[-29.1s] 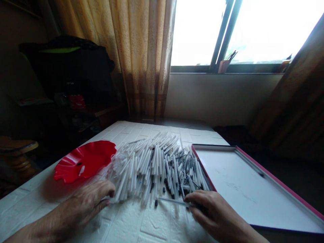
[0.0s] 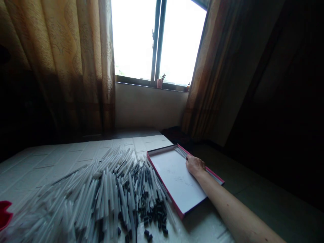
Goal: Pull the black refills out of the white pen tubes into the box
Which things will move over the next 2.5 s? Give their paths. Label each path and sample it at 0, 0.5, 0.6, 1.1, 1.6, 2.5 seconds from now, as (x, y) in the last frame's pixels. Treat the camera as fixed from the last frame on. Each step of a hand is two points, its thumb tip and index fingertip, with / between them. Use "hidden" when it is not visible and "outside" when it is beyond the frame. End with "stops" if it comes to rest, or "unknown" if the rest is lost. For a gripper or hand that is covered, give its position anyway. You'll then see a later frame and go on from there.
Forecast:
right hand: (185, 163)/(187, 160) (185, 164)/(187, 163) (186, 162)/(186, 163) (148, 184)/(146, 185) (142, 203)/(139, 208) (157, 180)/(153, 182)

